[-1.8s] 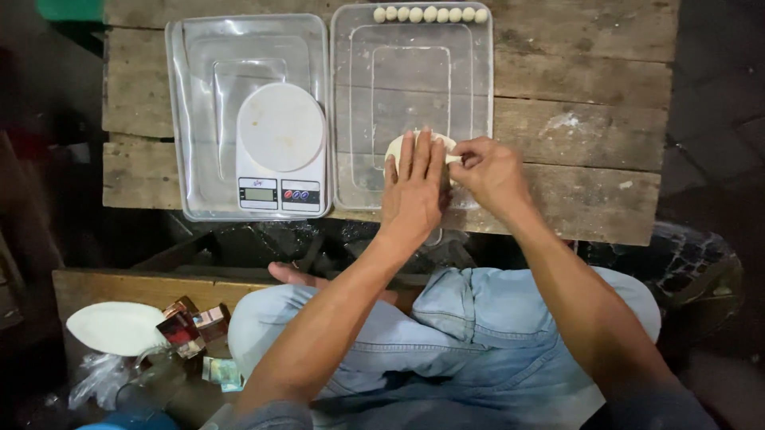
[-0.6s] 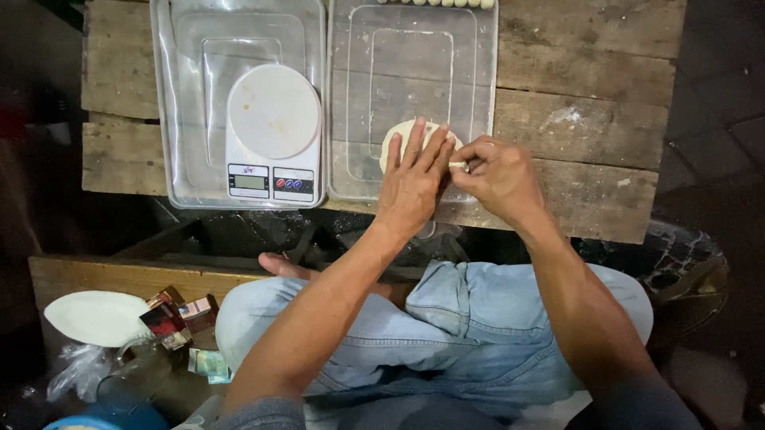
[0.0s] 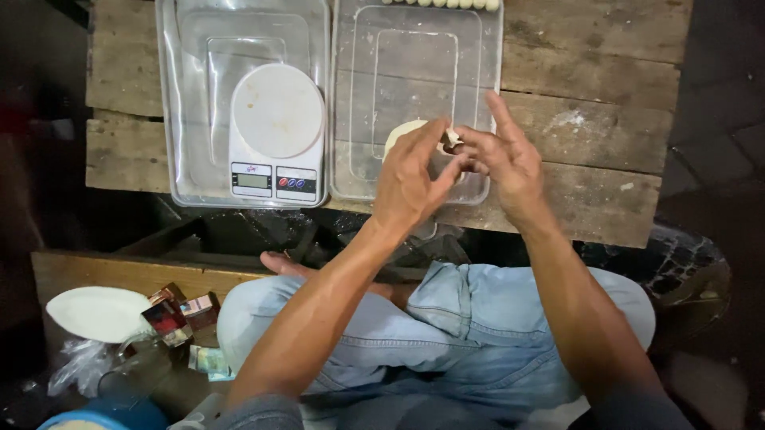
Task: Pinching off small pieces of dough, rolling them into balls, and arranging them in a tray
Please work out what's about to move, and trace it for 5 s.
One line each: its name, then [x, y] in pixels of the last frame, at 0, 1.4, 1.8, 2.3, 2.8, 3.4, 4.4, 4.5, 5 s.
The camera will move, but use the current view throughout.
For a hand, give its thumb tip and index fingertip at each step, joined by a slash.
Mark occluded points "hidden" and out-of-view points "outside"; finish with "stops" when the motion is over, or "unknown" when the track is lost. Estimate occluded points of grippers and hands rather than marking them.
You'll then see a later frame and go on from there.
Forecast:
small dough ball: [452, 139] [361, 113] [454, 144] [459, 144] [455, 142] [460, 147] [450, 149] [453, 149] [443, 155]
left hand: [463, 163]/[449, 122] [363, 119]/[356, 113] [455, 148]/[447, 133] [454, 145]/[455, 141] [455, 152]/[449, 138] [450, 145]/[450, 138] [448, 150]/[442, 146] [451, 151]/[447, 144] [449, 146]/[444, 138]
right hand: [486, 142]/[495, 97] [452, 159]/[459, 138] [465, 150]/[467, 138] [457, 153]/[467, 136] [458, 146]/[462, 143] [466, 153]/[472, 141] [448, 160]/[450, 145] [452, 157]/[456, 143] [458, 165]/[463, 151]

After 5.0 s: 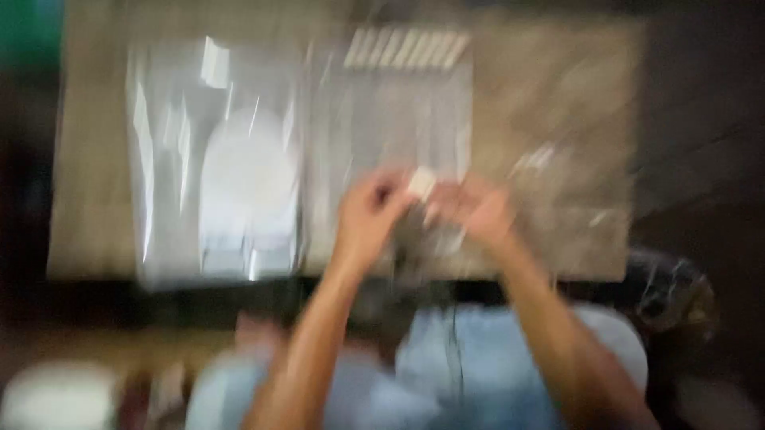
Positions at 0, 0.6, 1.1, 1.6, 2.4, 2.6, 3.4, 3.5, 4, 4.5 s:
small dough ball: [421, 184] [419, 177] [427, 166] hidden hidden hidden hidden hidden hidden hidden
left hand: [424, 177]/[419, 168] [410, 177]/[405, 175] [415, 176]/[416, 163] [436, 219]/[452, 203] [461, 222]/[456, 194] [445, 203]/[457, 197] [393, 178]/[423, 140] [419, 193]/[438, 160] [409, 173]/[438, 138] [408, 249]/[385, 188]
right hand: [437, 190]/[441, 176] [424, 190]/[427, 167] [417, 190]/[432, 155] [427, 226]/[429, 127] [419, 223]/[420, 148] [387, 250]/[387, 179] [398, 255]/[400, 172] [428, 216]/[440, 134] [396, 238]/[412, 163] [435, 210]/[436, 127]

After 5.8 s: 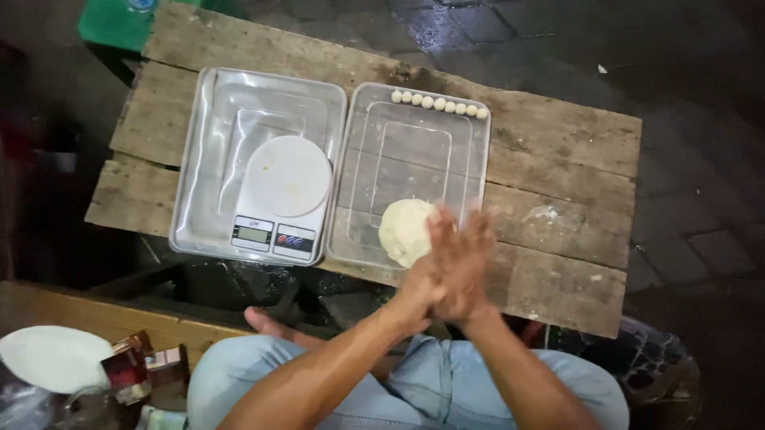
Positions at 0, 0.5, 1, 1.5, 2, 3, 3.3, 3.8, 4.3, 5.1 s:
large lump of dough: [411, 232] [411, 232] [411, 232] [411, 232] [411, 232] [429, 180] [427, 181] [415, 175] [422, 160] [422, 178]
small dough ball: hidden [447, 251] [425, 205] [385, 80] [393, 79] hidden hidden hidden hidden hidden
left hand: [467, 246]/[486, 223] [444, 214]/[474, 210] [440, 208]/[438, 196] [383, 83]/[388, 69] [378, 100]/[387, 72] [401, 245]/[374, 214] stops
right hand: [414, 297]/[425, 220] [435, 269]/[452, 194] [508, 196]/[534, 156] [479, 182]/[510, 151] [475, 189]/[495, 156] [412, 153]/[428, 143] [420, 154]/[441, 136] [388, 179]/[425, 150] [412, 145]/[435, 126] [412, 150]/[425, 136]

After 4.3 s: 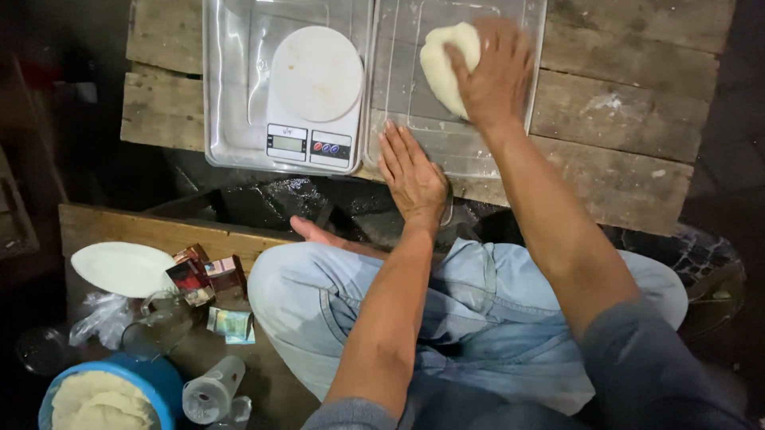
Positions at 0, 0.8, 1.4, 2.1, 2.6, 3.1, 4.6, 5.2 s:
large lump of dough: [458, 69] [457, 90] [475, 111] [482, 104] [473, 75] [475, 110] [464, 116] [454, 115]
left hand: [429, 166]/[399, 131] [430, 165]/[402, 130] [428, 162]/[404, 131] [426, 165]/[401, 126] [425, 163]/[399, 128] [428, 156]/[400, 123] [431, 156]/[403, 119] [423, 149]/[409, 142]
right hand: [448, 50]/[475, 24] [448, 55]/[463, 37] [435, 133]/[460, 75] [454, 146]/[513, 98] [449, 72]/[466, 42] [454, 153]/[494, 111] [447, 137]/[463, 83] [489, 110]/[496, 83]

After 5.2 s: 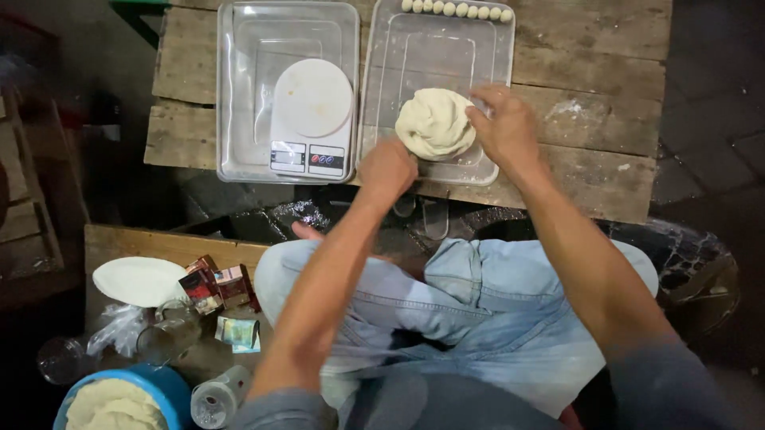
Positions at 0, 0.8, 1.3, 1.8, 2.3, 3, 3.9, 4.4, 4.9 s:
small dough ball: hidden [459, 131] [458, 130] [367, 84] [333, 105] [450, 120] [455, 129] [449, 116] [457, 132]
left hand: [414, 156]/[401, 152] [439, 142]/[453, 101] [449, 128]/[435, 87] [374, 90]/[366, 81] [318, 99]/[310, 93] [449, 110]/[439, 107] [447, 109]/[447, 114] [449, 110]/[445, 110] [452, 112]/[453, 119]
right hand: [464, 114]/[467, 91] [453, 139]/[457, 130] [479, 103]/[469, 107] [493, 92]/[474, 101] [484, 99]/[477, 96] [451, 122]/[459, 111] [462, 126]/[466, 112] [459, 112]/[460, 101] [464, 127]/[468, 114]

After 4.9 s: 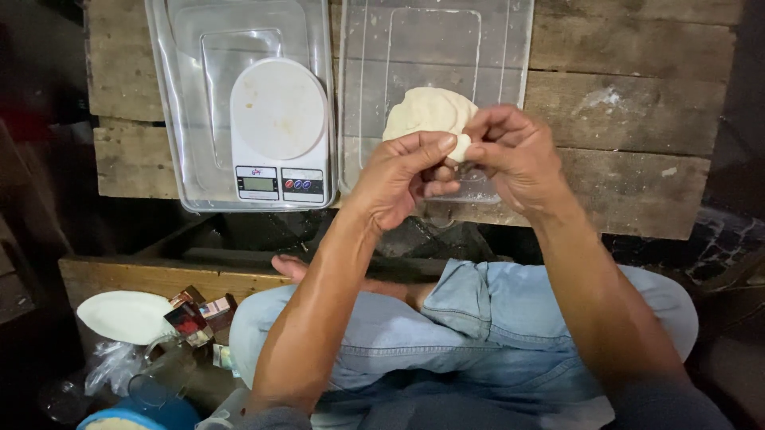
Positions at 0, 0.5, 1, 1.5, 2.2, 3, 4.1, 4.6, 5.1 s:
small dough ball: [459, 147] [451, 133] [449, 141] [453, 147] hidden hidden hidden [403, 91] outside
left hand: [447, 138]/[451, 139] [447, 139]/[444, 117] [435, 124]/[448, 137] [442, 134]/[447, 138] [469, 173]/[482, 153] [482, 202]/[496, 183] [436, 154]/[469, 97] [425, 96]/[419, 74] outside
right hand: [466, 150]/[472, 129] [454, 144]/[463, 121] [455, 142]/[462, 132] [458, 152]/[464, 132] [495, 142]/[485, 83] [455, 194]/[477, 99] [423, 231]/[441, 117] [563, 84]/[601, 22] [531, 65]/[558, 17]

